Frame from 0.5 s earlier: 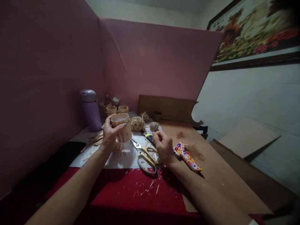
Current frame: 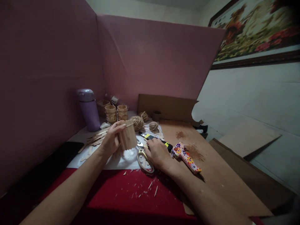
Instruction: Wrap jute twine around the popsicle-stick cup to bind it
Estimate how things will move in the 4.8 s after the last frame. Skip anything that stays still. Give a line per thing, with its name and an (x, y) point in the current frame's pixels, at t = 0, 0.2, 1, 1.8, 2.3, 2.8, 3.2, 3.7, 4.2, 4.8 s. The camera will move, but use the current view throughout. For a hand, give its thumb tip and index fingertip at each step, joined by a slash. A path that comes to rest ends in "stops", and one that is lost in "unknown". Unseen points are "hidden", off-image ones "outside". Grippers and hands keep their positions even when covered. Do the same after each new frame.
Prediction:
twine-bound popsicle-stick cup: (127, 135) (127, 138) (131, 133) (129, 133) (129, 132) (129, 132) (134, 140) (136, 145) stops
left hand: (127, 125)/(125, 122) (127, 126)/(128, 126) (133, 131)/(131, 121) (134, 141)/(131, 125) (132, 139)/(129, 122) (134, 138)/(130, 125) (137, 137)/(138, 131) (140, 143)/(142, 135) stops
right hand: (146, 146)/(147, 146) (148, 144)/(149, 145) (151, 143)/(152, 144) (149, 144)/(152, 145) (149, 144)/(152, 145) (149, 144)/(152, 145) (150, 136)/(148, 138) (146, 140)/(143, 138) (148, 138)/(146, 141) (145, 135)/(148, 134)

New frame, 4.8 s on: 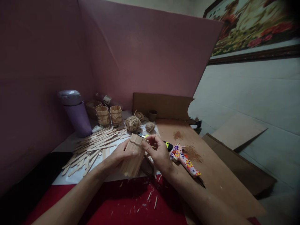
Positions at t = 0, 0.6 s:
twine-bound popsicle-stick cup: (133, 156) (132, 149)
left hand: (139, 151)/(141, 142) (132, 143)/(138, 137)

